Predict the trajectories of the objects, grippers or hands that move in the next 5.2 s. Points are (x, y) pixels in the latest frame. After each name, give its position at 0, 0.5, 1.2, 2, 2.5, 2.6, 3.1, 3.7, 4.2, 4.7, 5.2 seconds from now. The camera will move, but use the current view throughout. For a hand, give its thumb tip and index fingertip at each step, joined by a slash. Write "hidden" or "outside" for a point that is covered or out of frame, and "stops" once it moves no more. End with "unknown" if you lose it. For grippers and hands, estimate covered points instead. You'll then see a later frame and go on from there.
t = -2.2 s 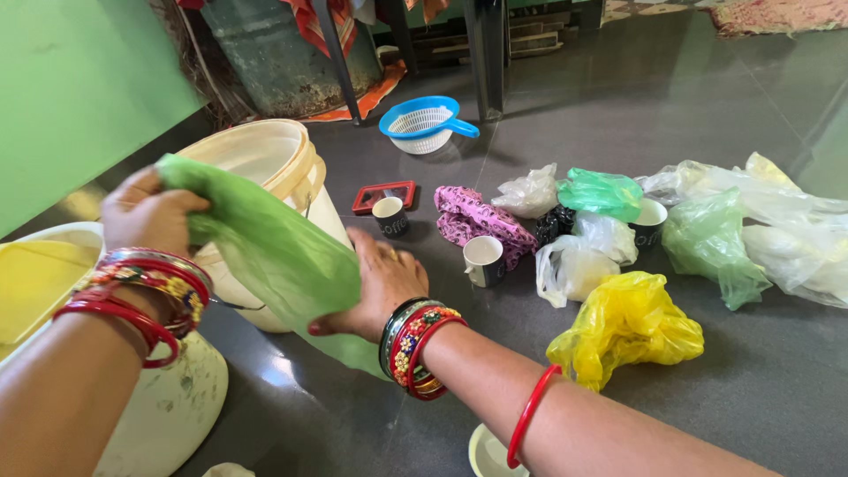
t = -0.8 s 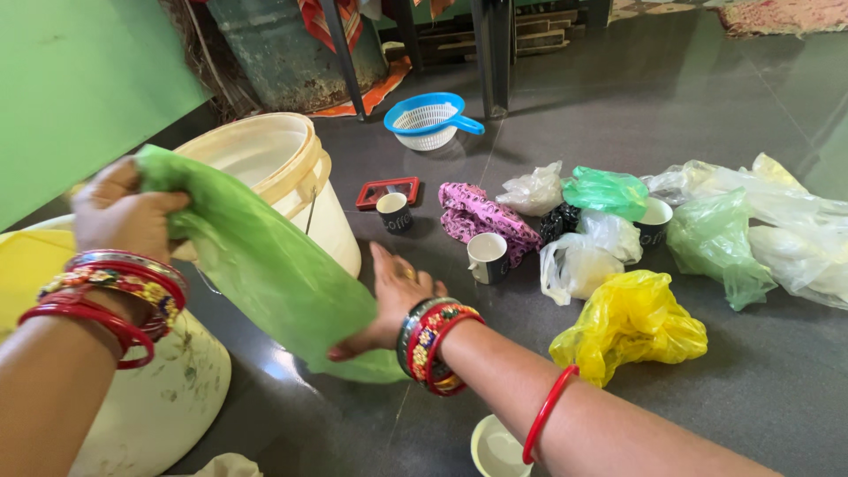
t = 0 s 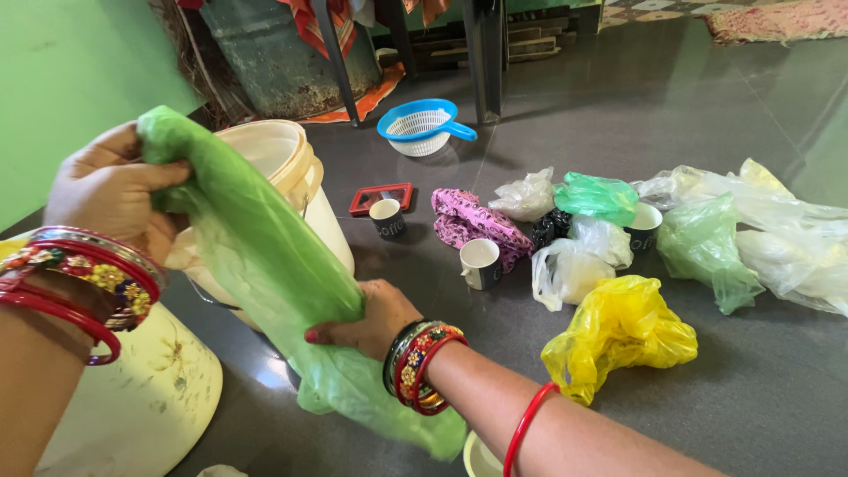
light green plastic bag: (285, 278) (320, 314) (323, 326) (288, 316) (290, 314) (289, 314) (291, 310) (316, 331) (298, 333) (327, 336) (385, 266)
left hand: (182, 161)/(176, 118) (258, 217)/(268, 177) (244, 193)/(248, 173) (268, 229)/(283, 223) (271, 229)/(290, 227) (270, 230)/(290, 228) (265, 238)/(276, 233) (281, 261)/(286, 218) (261, 232)/(256, 201) (291, 268)/(277, 236) (269, 223)/(274, 219)
right hand: (310, 340)/(329, 312) (290, 289)/(337, 214) (292, 302)/(291, 266) (268, 309)/(270, 269) (273, 304)/(262, 259) (277, 300)/(264, 255) (278, 306)/(270, 279) (289, 265)/(283, 243) (275, 265)/(281, 216) (307, 273)/(307, 209) (278, 260)/(299, 182)

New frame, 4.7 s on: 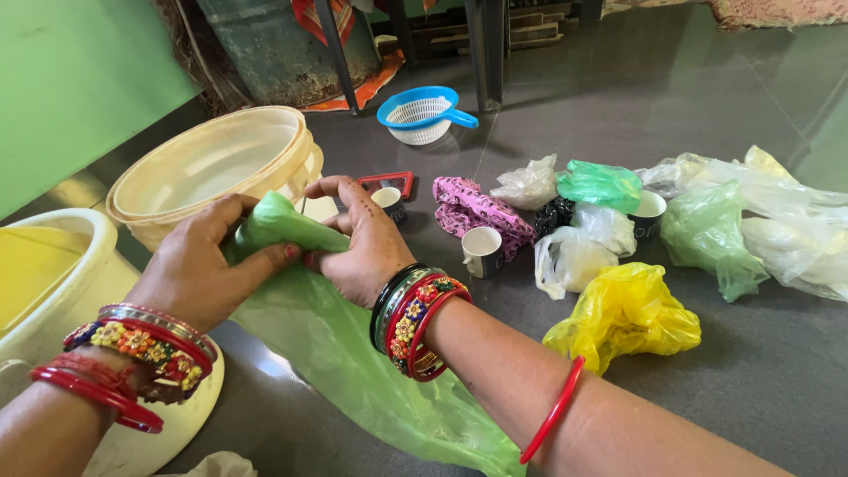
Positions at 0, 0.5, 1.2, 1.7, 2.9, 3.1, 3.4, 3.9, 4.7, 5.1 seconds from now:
light green plastic bag: (325, 325) (383, 255) (300, 255) (310, 258) (329, 244) (312, 241) (304, 230) (309, 241) (325, 235) (329, 230)
left hand: (288, 256)/(273, 223) (265, 210)/(271, 206) (293, 243)/(284, 239) (290, 222)/(259, 223) (293, 202)/(306, 203) (280, 194)/(295, 203) (264, 195)/(287, 190) (272, 213)/(261, 211) (292, 217)/(300, 203) (314, 205)/(310, 175)
right hand: (304, 261)/(304, 196) (274, 246)/(295, 167) (315, 201)/(345, 168) (316, 203)/(336, 164) (347, 196)/(334, 171) (347, 200)/(349, 179) (364, 191)/(349, 177) (377, 185)/(314, 175) (382, 187)/(324, 179) (385, 178)/(313, 172)

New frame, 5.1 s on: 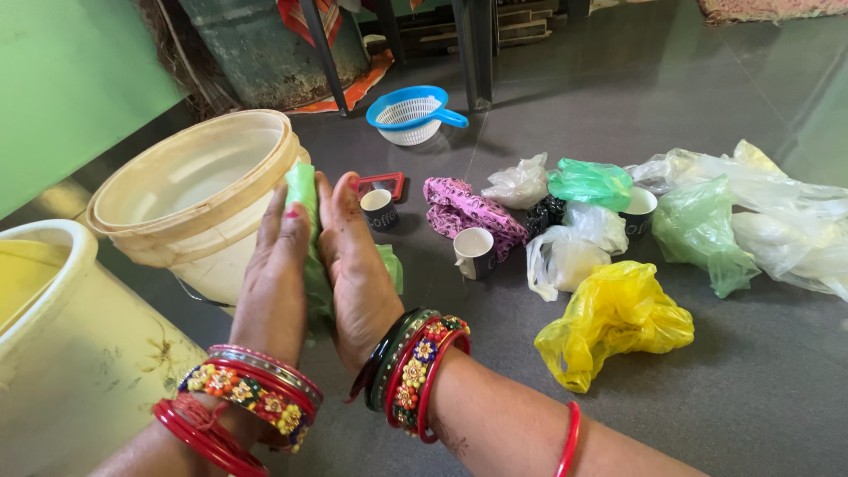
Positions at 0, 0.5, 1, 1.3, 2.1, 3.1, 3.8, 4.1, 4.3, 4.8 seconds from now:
light green plastic bag: (307, 232) (289, 229) (285, 242) (290, 242) (315, 251) (178, 176) (42, 135) (15, 128) outside (31, 166)
left hand: (291, 206)/(288, 175) (295, 214)/(300, 194) (247, 212)/(253, 216) (248, 211)/(258, 205) (279, 214)/(250, 191) (211, 176)/(194, 184) (143, 140)/(131, 145) (145, 127)/(134, 126) (71, 107)/(108, 118) (104, 156)/(133, 162)
right hand: (360, 176)/(289, 171) (353, 180)/(289, 177) (368, 198)/(341, 180) (389, 192)/(339, 180) (309, 208)/(316, 185) (223, 208)/(257, 201) (157, 170)/(207, 163) (142, 99)/(221, 131) (116, 103)/(205, 113) (110, 137)/(167, 167)

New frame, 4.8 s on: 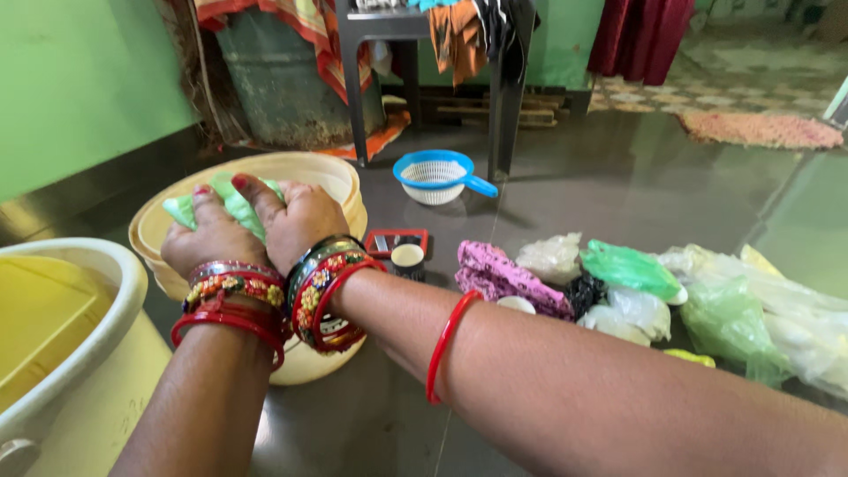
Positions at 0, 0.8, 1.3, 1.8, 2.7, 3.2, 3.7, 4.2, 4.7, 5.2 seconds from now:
light green plastic bag: (228, 201) (211, 181) (221, 189) (249, 197) (294, 253) (277, 273) hidden hidden hidden hidden
cream plastic bucket with wire handle: (262, 258) (262, 258) (253, 263) (258, 257) (271, 235) (275, 235) (268, 248) (263, 251) stops
left hand: (195, 187)/(218, 196) (208, 196)/(159, 209) (202, 202)/(202, 194) (237, 240)/(249, 217) (265, 302)/(274, 281) (227, 227)/(247, 216) (227, 236)/(249, 228) (237, 246)/(255, 241) (240, 251)/(249, 239) (235, 251)/(242, 229)
right hand: (237, 174)/(263, 208) (269, 171)/(278, 182) (254, 258)/(268, 261) (257, 256)/(267, 253) (271, 314)/(274, 287) (273, 317)/(273, 291) (269, 295)/(271, 267) (270, 281)/(267, 240) (261, 277)/(260, 231) (279, 275)/(262, 220)

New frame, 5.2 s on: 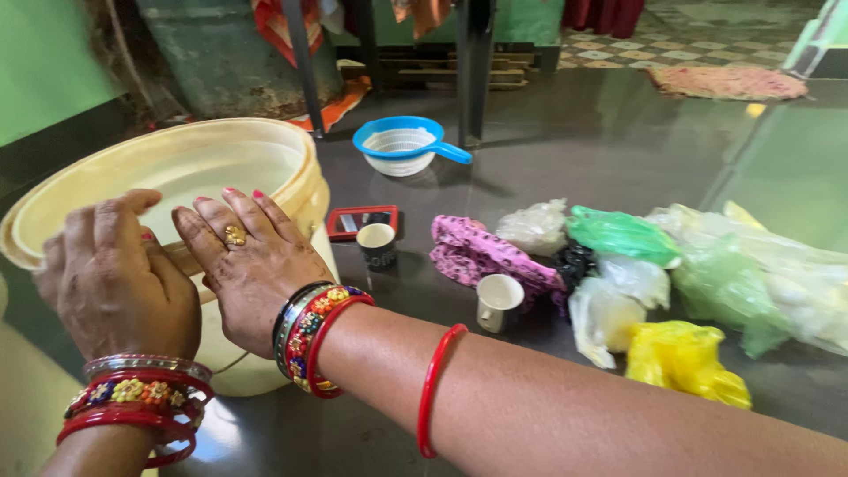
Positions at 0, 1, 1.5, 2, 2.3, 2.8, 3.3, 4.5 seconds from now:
cream plastic bucket with wire handle: (186, 245) (222, 248) stops
white plastic bag with handles: (604, 319) (604, 319) (604, 319) (621, 304) (630, 297) (658, 284) (650, 264) (535, 285)
yellow plastic bag: (682, 360) (682, 360) (682, 360) (682, 360) (682, 360) (648, 331) (624, 339) (624, 339)
left hand: (151, 248)/(157, 219) (436, 284)/(435, 238) (524, 330)/(521, 285) (556, 353)/(552, 326) (551, 330)/(567, 313) (576, 299)/(586, 275) (525, 267)/(521, 246) (461, 287)/(418, 215)
right hand: (216, 274)/(184, 205) (466, 302)/(449, 255) (554, 340)/(540, 307) (630, 339)/(623, 319) (621, 366)/(614, 356) (639, 368)/(641, 338) (630, 314)/(628, 299) (500, 276)/(484, 250)

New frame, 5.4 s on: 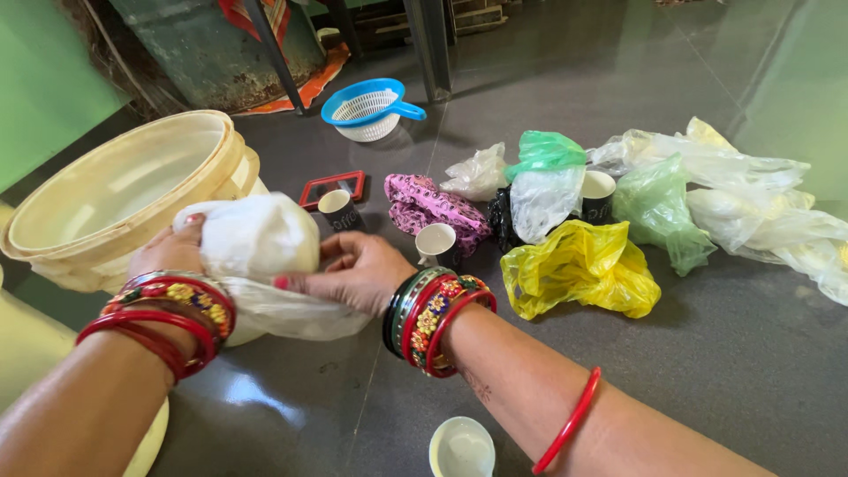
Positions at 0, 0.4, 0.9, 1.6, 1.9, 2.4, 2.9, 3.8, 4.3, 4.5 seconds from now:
white plastic bag with handles: (265, 258) (284, 300) (311, 307) (302, 319) (303, 343) (297, 346) (301, 360) (258, 351) (292, 344) (294, 345)
left hand: (197, 213)/(211, 224) (239, 275)/(249, 265) (328, 266)/(289, 228) (242, 231)/(259, 229) (245, 238)/(268, 234) (288, 255)/(274, 230) (280, 236)/(252, 216) (189, 216)/(196, 228) (194, 231)/(175, 207) (236, 271)/(230, 219)
right hand: (289, 284)/(310, 262) (298, 235)/(309, 234) (330, 216)/(347, 213) (286, 240)/(307, 222) (279, 247)/(293, 219) (305, 238)/(317, 217) (291, 228)/(298, 215) (261, 240)/(284, 231) (289, 195)/(322, 229) (287, 194)/(327, 231)

